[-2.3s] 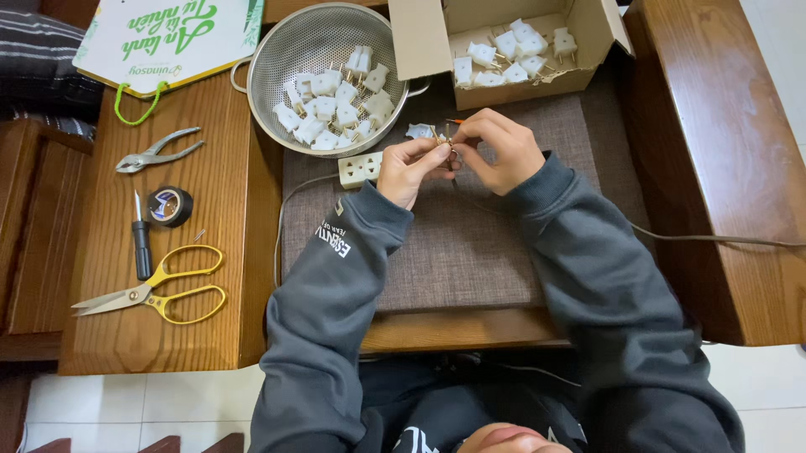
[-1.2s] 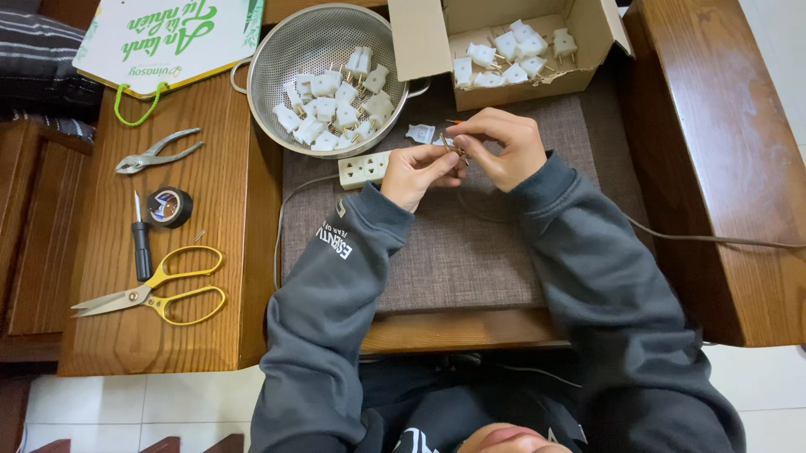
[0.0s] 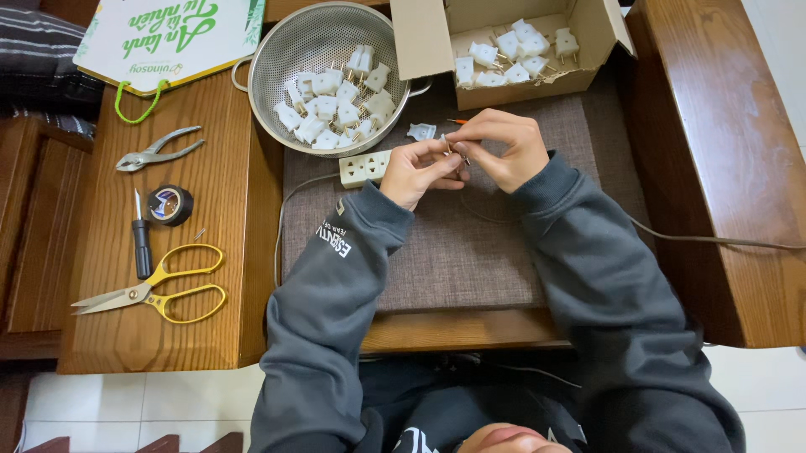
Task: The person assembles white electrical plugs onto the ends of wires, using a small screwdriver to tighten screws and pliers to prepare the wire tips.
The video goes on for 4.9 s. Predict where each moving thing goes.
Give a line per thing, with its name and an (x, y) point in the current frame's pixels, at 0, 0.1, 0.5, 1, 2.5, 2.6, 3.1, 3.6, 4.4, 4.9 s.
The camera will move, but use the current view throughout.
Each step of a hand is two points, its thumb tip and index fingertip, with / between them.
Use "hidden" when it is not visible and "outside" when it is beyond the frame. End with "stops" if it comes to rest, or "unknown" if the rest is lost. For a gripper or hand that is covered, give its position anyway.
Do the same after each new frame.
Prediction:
left hand: (461, 157)/(460, 149) (461, 158)/(461, 151) (463, 159)/(462, 153) (450, 146)/(451, 139) (452, 146)/(453, 142) (453, 146)/(453, 141) (446, 139)/(447, 135) stops
right hand: (455, 140)/(448, 137) (454, 142)/(447, 139) (456, 139)/(446, 135) (456, 144)/(456, 139) (456, 143)/(457, 140) (457, 144)/(457, 141) (483, 140)/(478, 137) (495, 193)/(496, 184) (481, 200)/(479, 192) (478, 146)/(477, 139)

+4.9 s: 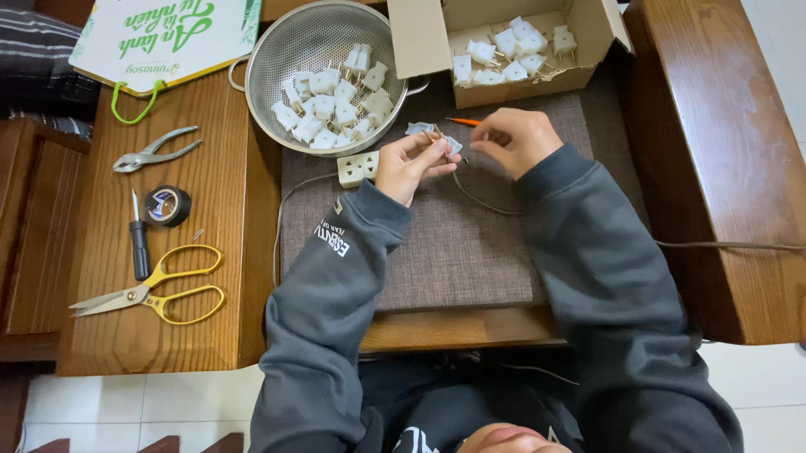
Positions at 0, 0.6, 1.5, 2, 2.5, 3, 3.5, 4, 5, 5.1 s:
right hand: (476, 144)/(475, 138) (455, 143)/(454, 138) stops

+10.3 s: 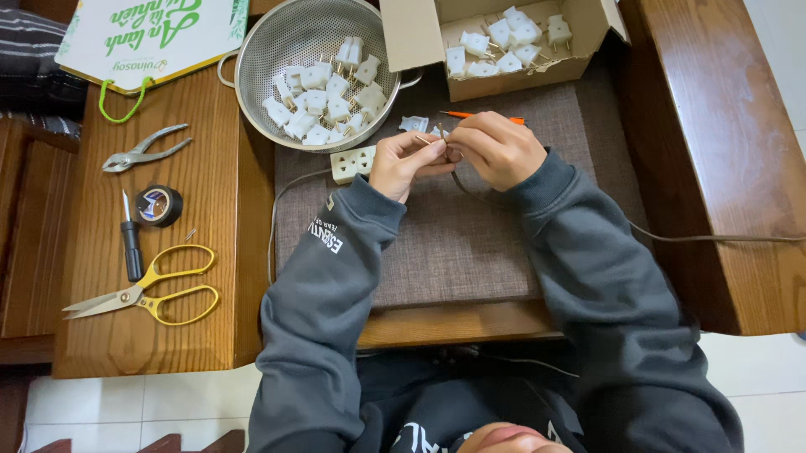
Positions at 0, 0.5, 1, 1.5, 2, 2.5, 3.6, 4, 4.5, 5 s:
orange screwdriver: (467, 116) (467, 116) (467, 116) (467, 116) (467, 116) (467, 116) (467, 116) (467, 116) (488, 119) (495, 88)
grey-brown cord with brass pins: (460, 184) (460, 184) (460, 184) (459, 184) (459, 184) (460, 184) (459, 184) (458, 184) (461, 183) (459, 166)
left hand: (446, 142)/(446, 139) (446, 143)/(445, 140) (447, 144)/(446, 140) (446, 144)/(446, 140) (445, 144)/(447, 140) (445, 143)/(446, 140) (445, 142)/(447, 137) (444, 141)/(445, 137) (439, 134)/(439, 132) (417, 123)/(426, 124)
right hand: (456, 135)/(451, 136) (453, 138)/(450, 139) (454, 137)/(453, 137) (452, 139)/(451, 138) (452, 141)/(452, 138) (452, 139)/(450, 138) (452, 138)/(450, 139) (452, 140)/(451, 139) (498, 129)/(503, 113) (511, 87)/(503, 82)

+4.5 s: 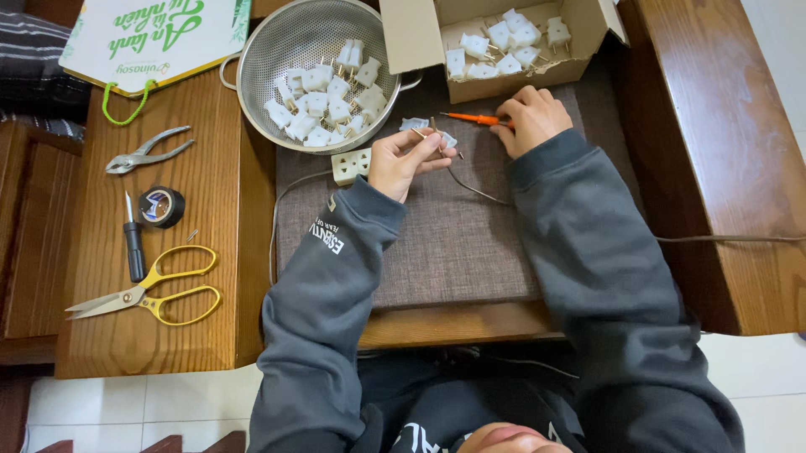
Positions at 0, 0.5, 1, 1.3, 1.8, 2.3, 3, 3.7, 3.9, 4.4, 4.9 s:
orange screwdriver: (487, 120) (493, 87) (493, 113) (491, 117) (491, 121) (497, 122) (497, 112) stops
grey-brown cord with brass pins: (461, 184) (460, 167) (460, 169) (460, 169) (461, 170) (459, 177) stops
left hand: (439, 135)/(439, 133) (417, 124)/(426, 125) (419, 125)/(428, 126) (420, 125)/(429, 127) (423, 128)/(432, 129) (432, 133)/(435, 134) stops
right hand: (498, 130)/(503, 114) (511, 88)/(503, 83) (500, 103)/(507, 109) (494, 108)/(499, 115) (493, 105)/(501, 122) (497, 102)/(502, 120) (502, 103)/(513, 106) (504, 100)/(517, 102) (507, 95)/(520, 111) (498, 112)/(510, 106) (500, 109)/(510, 110)

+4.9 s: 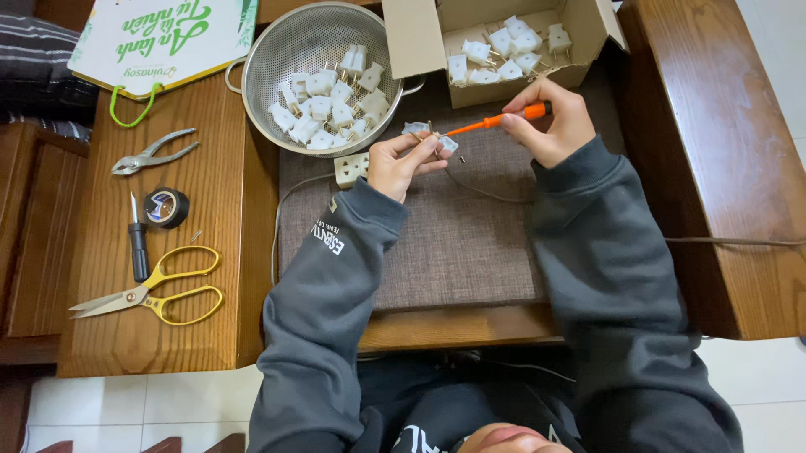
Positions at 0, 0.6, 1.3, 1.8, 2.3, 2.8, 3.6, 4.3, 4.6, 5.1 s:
orange screwdriver: (500, 120) (499, 122) (497, 121) (503, 116) (514, 110) (521, 120) stops
grey-brown cord with brass pins: (460, 184) (460, 184) (460, 182) (461, 181) (462, 182) (454, 165) (445, 187) (430, 188) (434, 186) (437, 169)
white plug casing half: (416, 127) (416, 127) (416, 127) (416, 127) (416, 127) (416, 127) (416, 127) (419, 133) (429, 123) (460, 130)
left hand: (435, 139)/(441, 140) (435, 139)/(439, 141) (432, 138)/(436, 138) (437, 137)/(438, 132) (443, 141)/(436, 123) (434, 136)/(422, 112) (406, 143)/(401, 123) (404, 138)/(397, 121) (407, 136)/(406, 123) (432, 120)/(437, 107)
right hand: (502, 113)/(512, 114) (495, 117)/(510, 121) (492, 113)/(508, 124) (501, 105)/(506, 107) (519, 119)/(522, 103) (464, 162)/(465, 153) (489, 150)/(476, 149) (424, 149)/(426, 126) (443, 128)/(441, 119) (463, 118)/(454, 106)

